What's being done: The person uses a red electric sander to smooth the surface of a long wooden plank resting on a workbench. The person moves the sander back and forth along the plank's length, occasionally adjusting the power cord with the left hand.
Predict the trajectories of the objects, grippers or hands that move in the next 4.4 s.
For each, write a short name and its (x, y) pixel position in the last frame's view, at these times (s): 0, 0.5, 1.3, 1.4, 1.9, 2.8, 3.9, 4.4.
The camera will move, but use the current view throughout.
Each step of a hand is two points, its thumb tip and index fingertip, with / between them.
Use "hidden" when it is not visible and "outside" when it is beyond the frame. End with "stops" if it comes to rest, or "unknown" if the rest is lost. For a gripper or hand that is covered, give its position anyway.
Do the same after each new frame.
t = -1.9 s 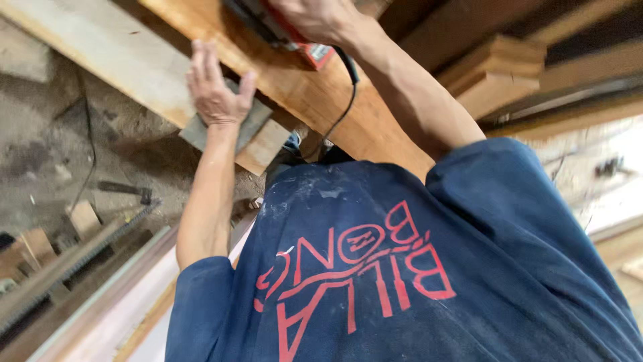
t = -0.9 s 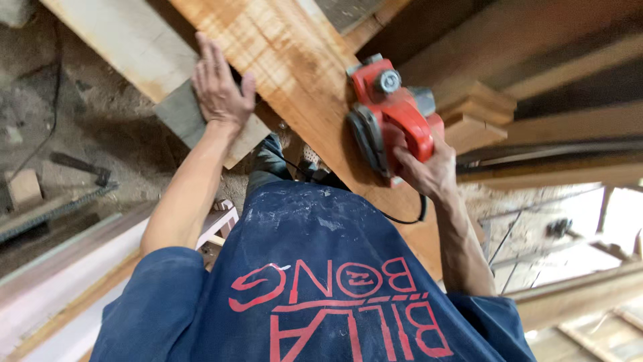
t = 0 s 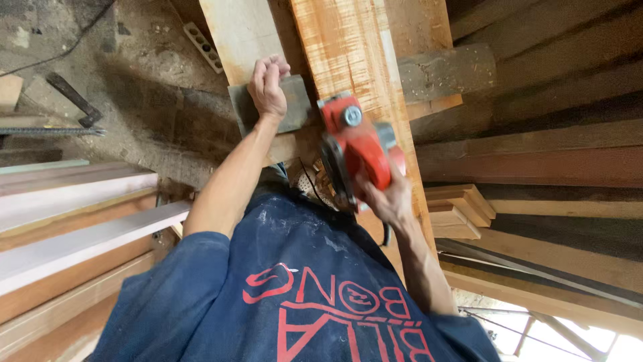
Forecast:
red electric planer (sander): (360, 153) (363, 41) (442, 266) (444, 253) (421, 158) outside outside outside
black power cord: (386, 237) (364, 156) (425, 325) (423, 315) (407, 254) (343, 94) (319, 30) outside
left hand: (271, 63)/(278, 58) (296, 67)/(287, 50) (339, 81)/(321, 49) (344, 87)/(325, 55) (354, 90)/(336, 59) (295, 43)/(289, 25) outside outside
right hand: (362, 182)/(371, 161) (356, 54)/(380, 16) (432, 294)/(452, 278) (433, 280)/(452, 263) (414, 176)/(430, 158) outside outside outside

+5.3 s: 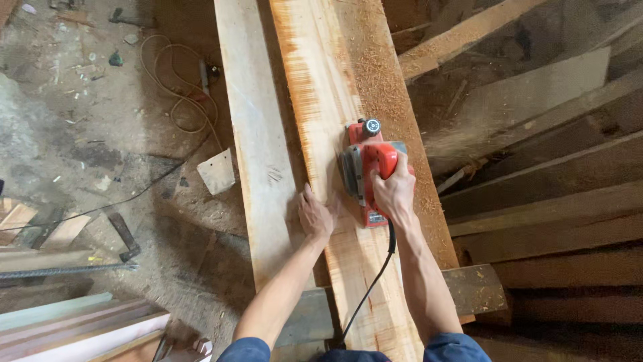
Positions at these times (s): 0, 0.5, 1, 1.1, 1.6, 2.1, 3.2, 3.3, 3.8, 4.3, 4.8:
red electric planer (sander): (373, 171) (346, 85) (347, 152) (352, 175) (374, 352) outside (308, 186) (315, 182) (387, 352) (388, 228) (377, 200)
black power cord: (372, 285) (346, 212) (351, 263) (353, 281) outside outside (326, 294) (333, 288) outside (379, 352) (365, 314)
left hand: (336, 195)/(306, 184) (328, 192)/(304, 185) (312, 193)/(306, 184) (310, 194)/(306, 184) (293, 254)/(304, 258) (272, 346)/(285, 336) (294, 299)/(293, 297) (294, 300)/(294, 298) (314, 279)/(306, 270) (338, 247)/(315, 235) (330, 245)/(317, 231)
right hand: (375, 169)/(393, 150) (340, 62)/(341, 46) (361, 125)/(353, 130) (366, 154)/(356, 159) (398, 343)/(376, 328) outside (318, 158)/(305, 164) (328, 152)/(319, 164) (415, 355)/(392, 325) (386, 228)/(383, 211) (376, 198)/(373, 189)

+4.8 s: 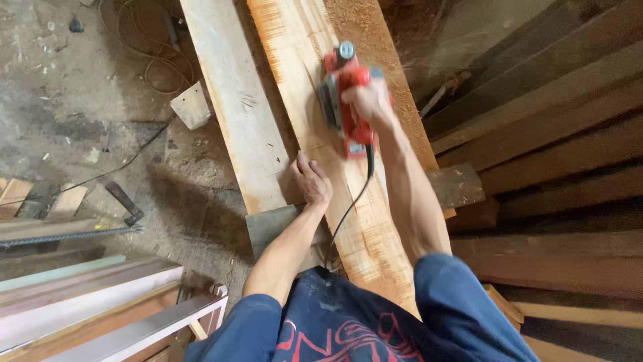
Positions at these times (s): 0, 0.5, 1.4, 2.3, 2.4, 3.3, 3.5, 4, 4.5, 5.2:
red electric planer (sander): (349, 99) (375, 269) (331, 209) (389, 219) (396, 221) outside (436, 321) (397, 296) (370, 296) (409, 293)
black power cord: (350, 209) (394, 353) (352, 288) (282, 271) (277, 272) outside outside outside outside outside
left hand: (313, 161)/(299, 149) (307, 178)/(303, 168) (335, 342)/(339, 325) (285, 283)/(281, 268) (268, 290)/(264, 277) (346, 298)/(342, 273) (346, 274)/(339, 249) (312, 277)/(313, 261) (299, 276)/(298, 271) (320, 273)/(318, 274)
right hand: (348, 96)/(344, 88) (370, 269)/(369, 267) (325, 207)/(322, 198) unknown

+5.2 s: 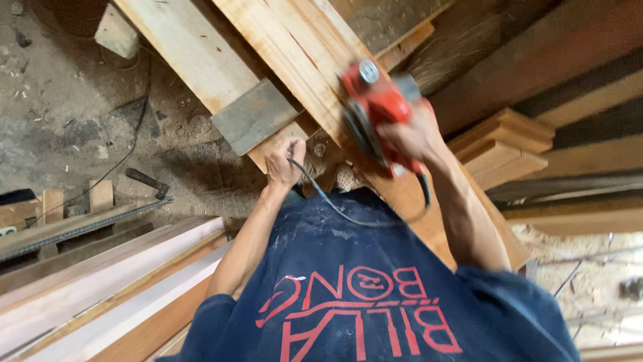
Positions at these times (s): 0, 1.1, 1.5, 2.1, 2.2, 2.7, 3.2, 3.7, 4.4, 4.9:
red electric planer (sander): (385, 116) outside outside outside outside outside outside outside outside outside
black power cord: (362, 223) (107, 58) outside outside outside outside outside outside outside outside
left hand: (299, 142)/(300, 145) outside/(3, 52) outside outside outside outside outside outside outside outside
right hand: (381, 131)/(383, 122) outside outside outside outside outside outside outside outside outside

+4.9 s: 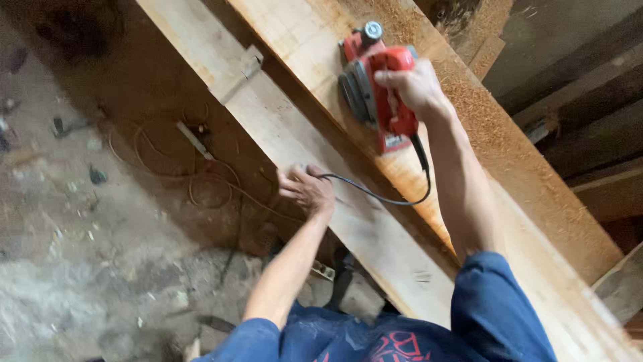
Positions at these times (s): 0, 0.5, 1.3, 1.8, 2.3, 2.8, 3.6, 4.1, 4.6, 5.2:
red electric planer (sander): (379, 88) (354, 60) (333, 18) outside outside outside outside outside outside outside
black power cord: (384, 200) (336, 169) (313, 126) (249, 49) (171, 15) outside outside outside outside (134, 20)
left hand: (311, 168)/(298, 166) (265, 160)/(263, 157) outside outside outside outside outside outside outside outside
right hand: (381, 78)/(381, 78) (359, 51)/(365, 52) (337, 24)/(339, 17) outside outside outside outside outside outside outside

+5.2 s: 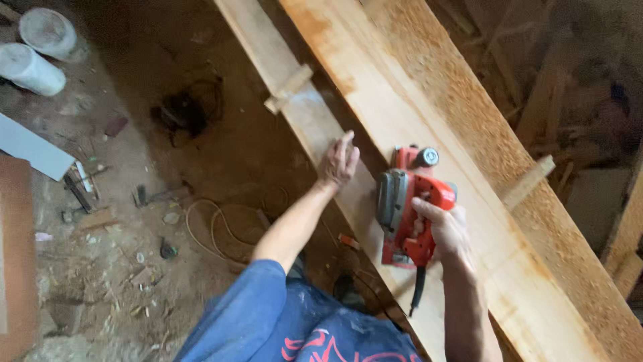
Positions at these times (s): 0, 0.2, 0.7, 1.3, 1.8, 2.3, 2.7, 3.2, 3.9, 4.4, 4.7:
red electric planer (sander): (412, 208) (382, 203) (346, 156) (396, 111) (371, 29) outside (350, 51) outside outside outside (363, 17)
black power cord: (414, 307) (371, 298) (334, 227) (393, 199) (381, 122) (330, 76) (360, 128) (304, 64) (297, 38) (331, 63) (356, 100)
left hand: (354, 150)/(350, 134) (331, 138)/(337, 139) (258, 150)/(267, 151) (308, 81)/(300, 75) (325, 75)/(308, 49) (317, 69)/(308, 52) (287, 58)/(288, 54) (267, 35)/(257, 17) (264, 26)/(259, 18) (268, 22)/(258, 18) (280, 3)/outside
right hand: (417, 204)/(418, 201) (396, 193)/(395, 196) (379, 116)/(358, 123) (391, 110)/(394, 115) (372, 26)/(371, 26) outside (356, 54)/(345, 37) outside outside outside (370, 18)/(372, 18)

